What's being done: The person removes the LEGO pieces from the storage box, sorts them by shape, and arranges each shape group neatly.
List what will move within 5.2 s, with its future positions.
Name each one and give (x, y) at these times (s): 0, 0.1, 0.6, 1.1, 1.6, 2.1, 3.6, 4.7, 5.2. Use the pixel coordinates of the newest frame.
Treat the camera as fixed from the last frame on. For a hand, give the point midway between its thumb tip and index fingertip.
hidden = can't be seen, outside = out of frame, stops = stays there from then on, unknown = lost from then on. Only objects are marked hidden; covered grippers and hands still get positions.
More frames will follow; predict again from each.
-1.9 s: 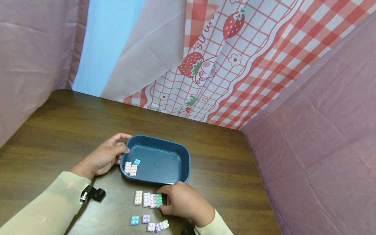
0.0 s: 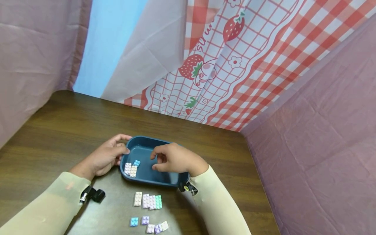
small blue square LEGO brick: (137, 163) (137, 163) (137, 163) (137, 163) (137, 163) (137, 163) (146, 157) (161, 188) (167, 204)
right hand: (157, 163) (156, 161) (150, 158) (144, 161) (141, 162) (140, 163) (151, 158) (166, 188) (172, 204)

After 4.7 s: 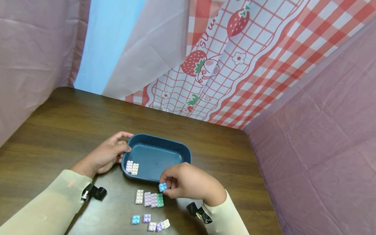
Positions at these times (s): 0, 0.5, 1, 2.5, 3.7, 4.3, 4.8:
small blue square LEGO brick: (163, 187) (169, 203) (174, 211) (176, 220) (173, 222) stops
right hand: (167, 188) (174, 203) (180, 210) (181, 221) (176, 224) (176, 223) (177, 214)

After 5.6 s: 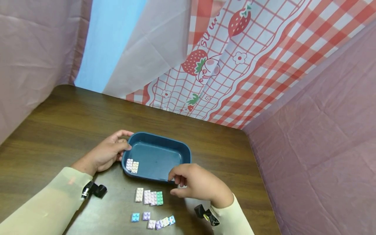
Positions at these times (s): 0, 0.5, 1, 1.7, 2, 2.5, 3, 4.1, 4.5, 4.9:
cream rectangular LEGO brick: (135, 167) (135, 167) (135, 167) (135, 167) (135, 167) (135, 167) (136, 165) (139, 163) (142, 159) (146, 161)
right hand: (175, 186) (167, 173) (158, 164) (148, 156) (146, 158) (140, 164) (139, 165) (143, 163) (146, 159) (151, 161)

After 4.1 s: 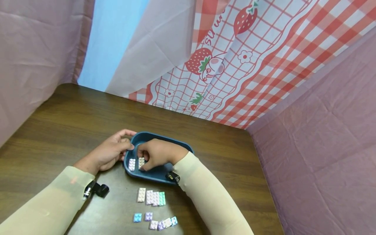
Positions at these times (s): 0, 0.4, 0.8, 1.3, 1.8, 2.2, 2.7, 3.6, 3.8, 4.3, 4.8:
cream rectangular LEGO brick: (142, 163) (144, 159) (149, 161) (156, 163) (160, 169) (164, 176) (169, 186) (172, 198) stops
right hand: (146, 163) (149, 160) (153, 161) (160, 164) (165, 170) (169, 176) (174, 186) (176, 199) (176, 198) (175, 198) (173, 198)

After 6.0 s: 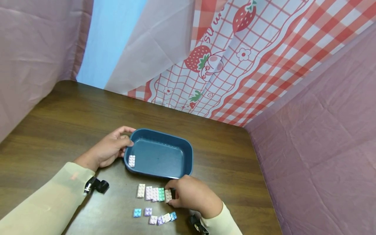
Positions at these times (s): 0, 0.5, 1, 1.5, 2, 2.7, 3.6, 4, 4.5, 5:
right hand: (171, 196) (170, 196) (171, 195) (175, 192) (174, 180) (162, 164) (147, 153) (142, 159) (138, 160) (137, 162)

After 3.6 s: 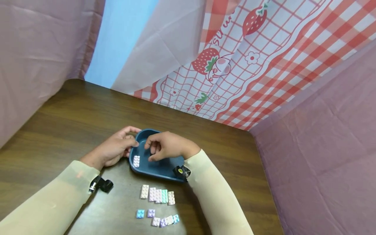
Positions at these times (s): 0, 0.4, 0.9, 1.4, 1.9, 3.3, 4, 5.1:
pale pink rectangular LEGO brick: (136, 161) (136, 161) (136, 161) (136, 162) (140, 161) (154, 155) (167, 168) (180, 189)
right hand: (152, 154) (147, 160) (143, 161) (142, 162) (144, 161) (159, 156) (171, 169) (184, 190)

